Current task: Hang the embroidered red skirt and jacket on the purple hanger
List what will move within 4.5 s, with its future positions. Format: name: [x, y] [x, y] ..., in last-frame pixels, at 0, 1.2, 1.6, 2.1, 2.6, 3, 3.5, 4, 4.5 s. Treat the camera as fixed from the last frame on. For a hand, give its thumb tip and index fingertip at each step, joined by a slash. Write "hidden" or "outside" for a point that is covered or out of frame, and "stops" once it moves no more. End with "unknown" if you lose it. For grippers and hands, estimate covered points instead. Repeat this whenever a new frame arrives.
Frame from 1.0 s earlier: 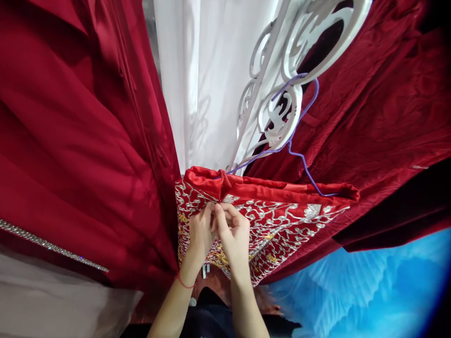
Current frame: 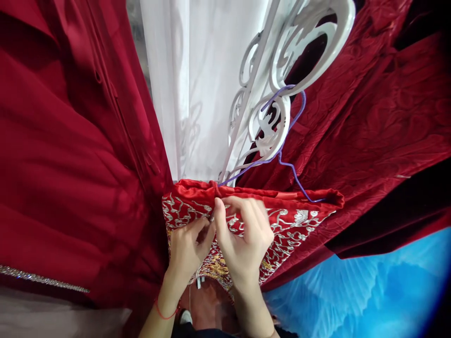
embroidered red skirt: [275, 230] [251, 228] [253, 235] [252, 241] [255, 234] [252, 238] [259, 240] [262, 241] [266, 241]
left hand: [212, 223]/[210, 231] [209, 225]/[219, 226] [212, 236]/[211, 233] [209, 242]/[204, 242] [219, 239]/[211, 243] [215, 222]/[210, 230] [213, 230]/[214, 238] [205, 227]/[204, 221] [211, 240]/[210, 247]
right hand: [217, 200]/[219, 205] [213, 273]/[197, 276] [212, 256]/[214, 246] [202, 274]/[203, 271] [220, 252]/[215, 253] [203, 261]/[206, 271] [219, 227]/[223, 222] [232, 235]/[223, 236] [245, 236]/[238, 227]

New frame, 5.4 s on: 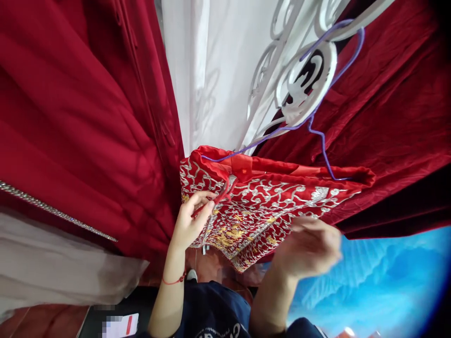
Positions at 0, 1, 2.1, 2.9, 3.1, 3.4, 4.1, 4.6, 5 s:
embroidered red skirt: [254, 208] [249, 213] [283, 205] [282, 202] [253, 206] [263, 197] [274, 203] [249, 214] [256, 212]
left hand: [212, 202]/[214, 198] [222, 191]/[221, 183] [229, 170]/[225, 166] [224, 177]/[214, 160] [217, 191]/[223, 199] [184, 177]/[186, 172] [231, 212]/[227, 207] [201, 176]/[199, 175] [188, 169]/[186, 170]
right hand: [326, 232]/[305, 230] [247, 195]/[245, 188] [242, 176]/[251, 165] [244, 178]/[254, 170] [256, 184]/[254, 182] [245, 212]/[237, 213] [230, 205]/[221, 203] [256, 187]/[254, 185] [273, 188]/[272, 185]

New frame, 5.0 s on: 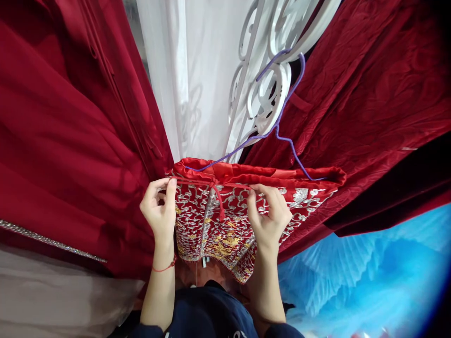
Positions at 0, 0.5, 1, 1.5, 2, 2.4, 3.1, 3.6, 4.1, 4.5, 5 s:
embroidered red skirt: [238, 218] [260, 215] [265, 215] [276, 219] [288, 214] [290, 208] [284, 215] [211, 212] stops
left hand: [171, 181]/[170, 182] [204, 192]/[202, 189] [198, 206]/[187, 188] [216, 184]/[216, 179] [213, 179]/[211, 176] [202, 184]/[201, 182] [199, 184]/[199, 179] outside unknown
right hand: [254, 193]/[252, 190] [218, 187]/[213, 180] [228, 192]/[229, 186] [230, 201]/[226, 199] [234, 196]/[228, 195] [243, 190]/[237, 190] [245, 198]/[241, 194] unknown

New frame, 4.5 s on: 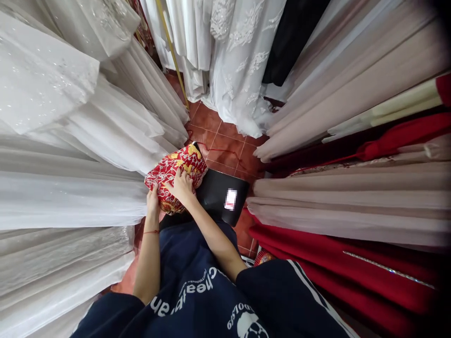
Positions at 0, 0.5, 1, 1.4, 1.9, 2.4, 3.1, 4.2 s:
red and gold embroidered jacket: [176, 176] [175, 174] [169, 187] [178, 184] [171, 200] [176, 240] [208, 251] outside
left hand: [159, 183]/[164, 183] [172, 191]/[175, 191] unknown
right hand: [166, 183]/[179, 169] [173, 182]/[173, 175] [172, 182]/[173, 190] [201, 165]/[213, 164] [184, 192]/[195, 179] [197, 242]/[207, 228] [264, 333]/[260, 307] unknown

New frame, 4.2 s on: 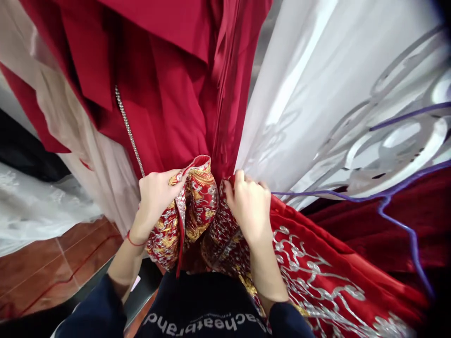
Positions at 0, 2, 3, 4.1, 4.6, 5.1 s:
red and gold embroidered jacket: [185, 211] [265, 189] [278, 195] [252, 193] [261, 196] [254, 198]
left hand: [185, 174]/[181, 171] [250, 172]/[256, 162] [247, 157]/[232, 167] [188, 161]/[185, 158] [213, 174]/[205, 193] [182, 176]/[166, 179]
right hand: [226, 180]/[231, 180] [348, 198]/[359, 211] [322, 211]/[353, 232] [322, 206]/[326, 215] [321, 212]/[342, 224] [324, 211]/[341, 222]

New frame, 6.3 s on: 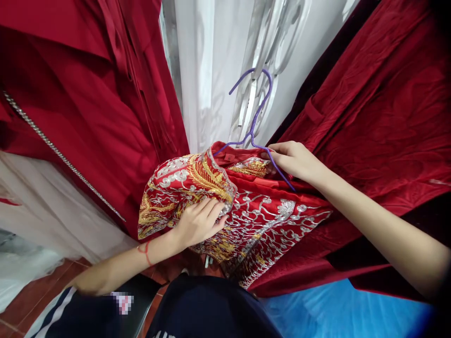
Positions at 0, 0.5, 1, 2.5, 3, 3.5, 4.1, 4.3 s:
red and gold embroidered jacket: [194, 188] [188, 192] [188, 216] [205, 202] [206, 197] [210, 189] stops
left hand: [225, 213]/[223, 207] [178, 219]/[174, 224] [141, 272]/[147, 251] [231, 154]/[227, 145] [230, 154]/[228, 147] [231, 154]/[229, 151] stops
right hand: [259, 152]/[261, 162] [262, 151]/[263, 159] [263, 152]/[262, 160] [261, 180]/[260, 183] [277, 149]/[272, 150] [294, 163]/[301, 167] [322, 147]/[311, 143] [312, 147]/[312, 144]

